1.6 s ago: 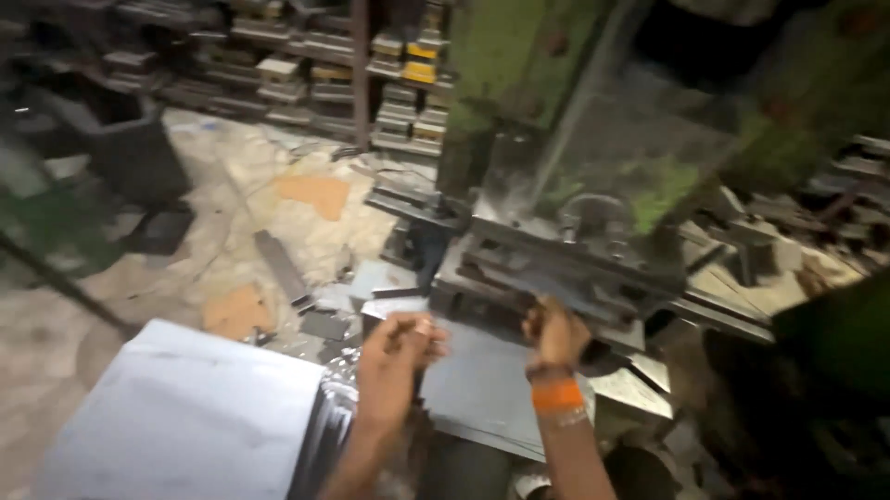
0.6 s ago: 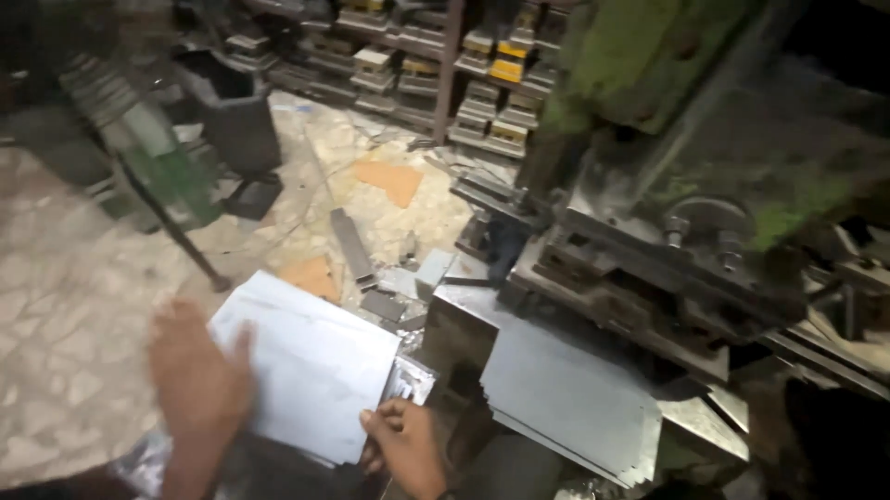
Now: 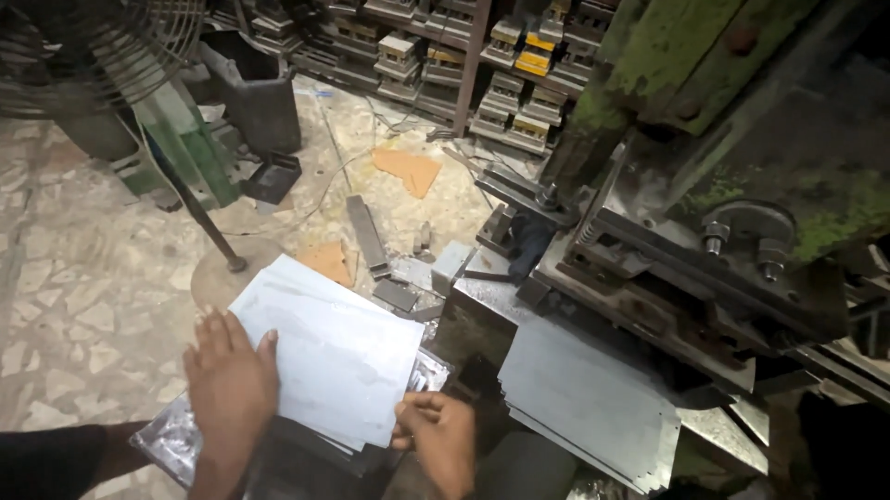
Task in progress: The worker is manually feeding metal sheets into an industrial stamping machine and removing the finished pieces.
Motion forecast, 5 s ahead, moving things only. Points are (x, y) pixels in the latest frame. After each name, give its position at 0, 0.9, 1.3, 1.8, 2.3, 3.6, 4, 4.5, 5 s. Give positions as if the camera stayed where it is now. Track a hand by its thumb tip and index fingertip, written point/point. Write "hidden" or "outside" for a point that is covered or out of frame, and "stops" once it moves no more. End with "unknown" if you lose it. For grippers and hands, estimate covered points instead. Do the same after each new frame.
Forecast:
grey metal sheet: (317, 350) (351, 347) (555, 366) (651, 344) (663, 302) (687, 295) (670, 292) (662, 295) (666, 311)
left hand: (270, 337)/(223, 314) (286, 325)/(242, 306) (484, 384)/(482, 348) (553, 368)/(559, 358) (515, 380)/(520, 375) (535, 409)/(540, 402) (546, 413)/(548, 407) (557, 408)/(563, 401) (537, 374)/(543, 364)
right hand: (401, 414)/(403, 403) (429, 401)/(435, 357) (587, 424)/(585, 395) (616, 394)/(620, 396) (629, 291)/(617, 294) (652, 301)/(634, 314) (638, 300)/(620, 311) (635, 306)/(620, 315) (649, 320)/(646, 321)

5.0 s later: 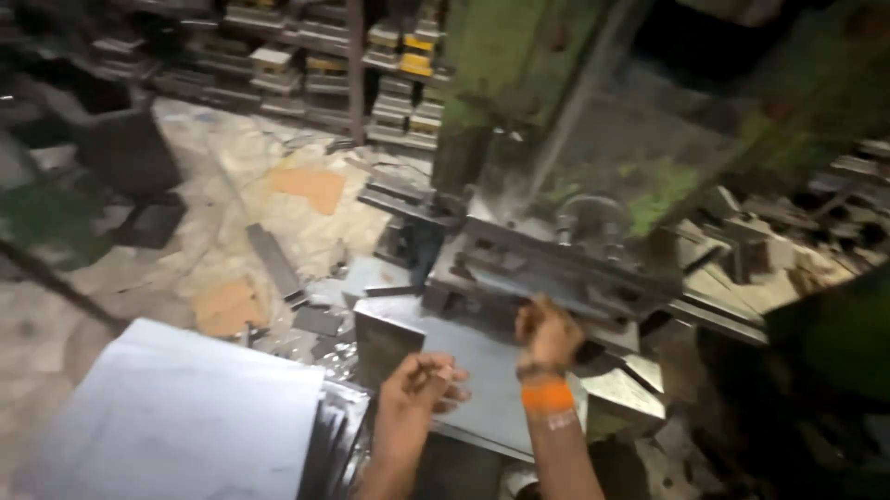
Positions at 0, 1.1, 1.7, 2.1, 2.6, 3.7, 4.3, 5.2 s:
grey metal sheet: (549, 289) (489, 399) (489, 399) (489, 399) (489, 399) (489, 399) (489, 399) hidden
grey metal sheet: (181, 417) (259, 433) (524, 343) (530, 330) (550, 279) (544, 277) (536, 289) (471, 416)
grey metal sheet: hidden (240, 375) (240, 375) (240, 375) (240, 375) (240, 375) (240, 375) (137, 459)
left hand: (444, 376)/(449, 364) (194, 414)/(131, 399) (447, 339)/(448, 332) (416, 354)/(438, 354) (442, 375)/(451, 373) (453, 389)/(462, 384) (442, 356)/(446, 351) (177, 404)/(117, 375)
right hand: (544, 298)/(542, 300) (366, 458)/(357, 443) (533, 389)/(531, 400) (539, 372)/(541, 385) (527, 274)/(520, 284) (528, 290)/(515, 299) (523, 297)/(523, 293) (283, 465)/(282, 472)

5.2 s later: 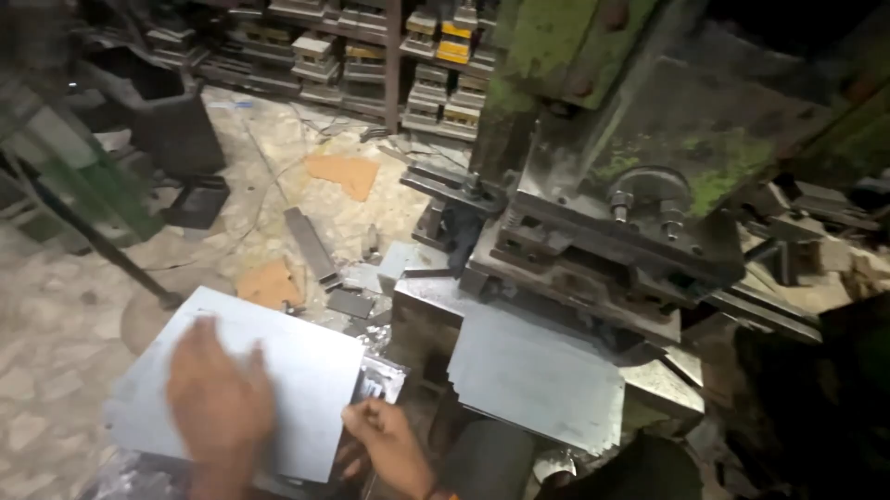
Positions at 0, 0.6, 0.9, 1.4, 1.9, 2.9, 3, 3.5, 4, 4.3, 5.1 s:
grey metal sheet: (243, 386) (230, 386) (218, 384) (213, 377) (189, 364) (580, 302) (591, 314) (613, 271) (618, 272) (618, 266) (599, 263)
left hand: (257, 351)/(208, 320) (142, 337)/(114, 349) (141, 326)/(119, 338) (131, 303)/(96, 328) (116, 309)/(95, 295) (469, 331)/(478, 333) (458, 349)/(462, 349) (464, 370)/(467, 369) (474, 386)/(481, 385) (488, 385)/(493, 383) (497, 383)/(504, 380)
right hand: (346, 416)/(344, 423) (317, 398)/(357, 373) (299, 405)/(357, 351) (304, 403)/(355, 348) (305, 397)/(366, 350) (576, 337)/(577, 337) (575, 358)/(571, 369) (572, 272)/(567, 276) (578, 284)/(572, 278) (582, 276)/(572, 285) (568, 280)/(558, 291)

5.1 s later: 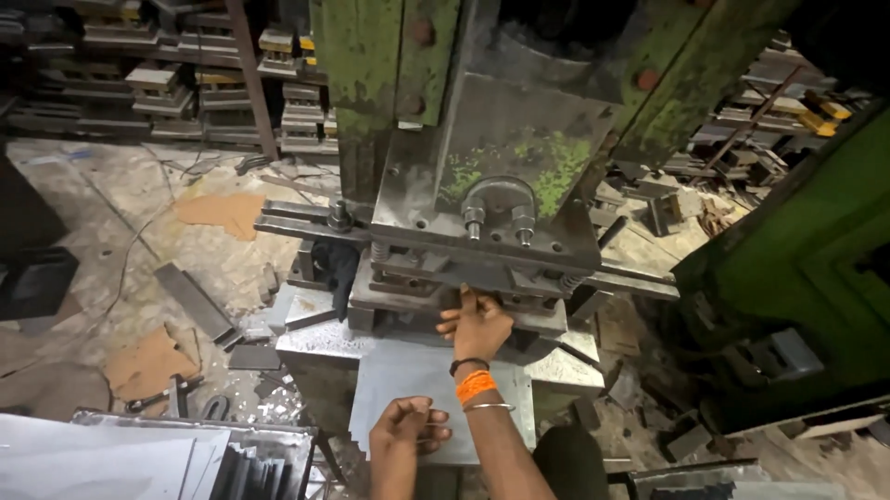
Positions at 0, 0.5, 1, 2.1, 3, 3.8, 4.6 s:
grey metal sheet: (476, 276) (468, 278) (463, 323) (433, 407) stops
grey metal sheet: (90, 462) (90, 462) (90, 462) (235, 473) (477, 282) (484, 279) (467, 288)
left hand: (420, 411)/(427, 405) (427, 397)/(435, 394) (184, 371)/(194, 343) (161, 479)/(139, 461) (373, 371)/(390, 362) (408, 395)/(421, 388) (413, 387)/(422, 382)
right hand: (468, 289)/(462, 302) (469, 289)/(459, 302) (482, 349)/(479, 356) (416, 423)/(404, 422) (467, 284)/(463, 293) (475, 288)/(465, 290) (466, 293)/(457, 300)

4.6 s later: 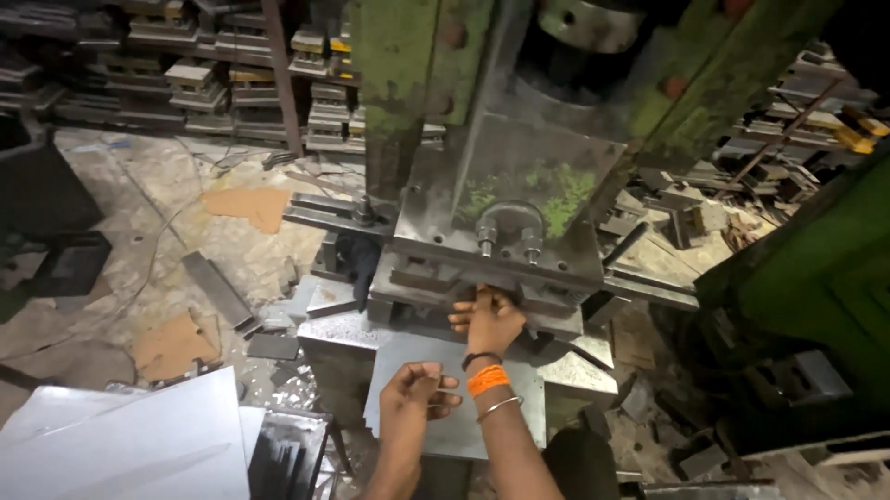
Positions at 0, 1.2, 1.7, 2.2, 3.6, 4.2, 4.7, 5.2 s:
grey metal sheet: (489, 281) (453, 403) stops
grey metal sheet: (132, 447) (222, 465) (221, 458) (206, 458) (207, 477) outside (190, 473) (170, 473)
left hand: (432, 377)/(439, 372) (113, 467)/(64, 460) (69, 466)/(72, 458) (46, 467)/(36, 472) outside (292, 463)/(235, 407) (144, 458)/(72, 429) (0, 281)/outside
right hand: (485, 288)/(476, 295) (316, 486)/(312, 482) (320, 382)/(307, 397) (308, 391)/(305, 401) (350, 370)/(363, 357) outside/(332, 486) outside (331, 470)/outside

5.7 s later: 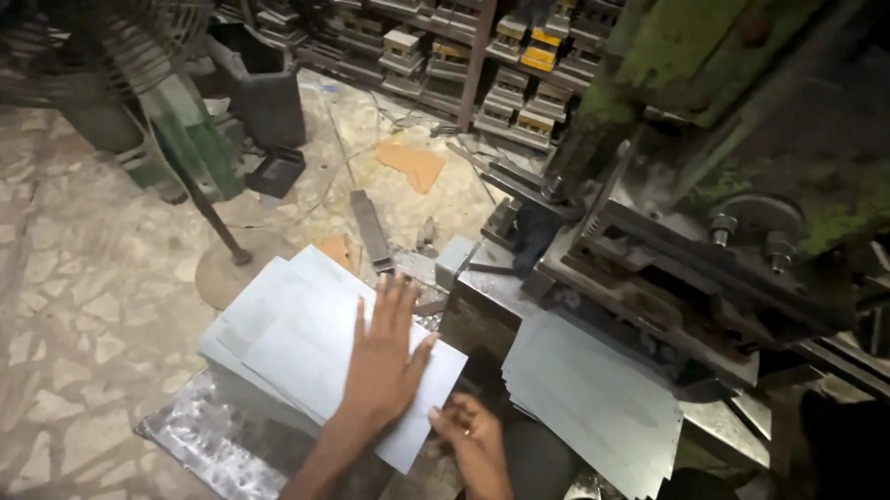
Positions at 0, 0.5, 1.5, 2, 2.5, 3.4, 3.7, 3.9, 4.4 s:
grey metal sheet: (355, 364) (362, 376) (544, 481) (527, 477) (541, 461) (536, 450) (550, 467) stops
left hand: (433, 335)/(411, 281) (391, 346)/(355, 300) (514, 431)/(494, 386) (493, 421)/(483, 410) (523, 404)/(531, 398) (517, 375)/(510, 347) (526, 396)/(519, 368) (527, 391)/(516, 376) (517, 398)/(511, 388)
right hand: (435, 418)/(438, 405) (448, 383)/(458, 377) outside/(650, 474) (646, 490)/(632, 479) (654, 449)/(671, 445) (647, 440)/(662, 411) (639, 456)/(647, 456) (640, 468)/(653, 466) (635, 477)/(650, 476)

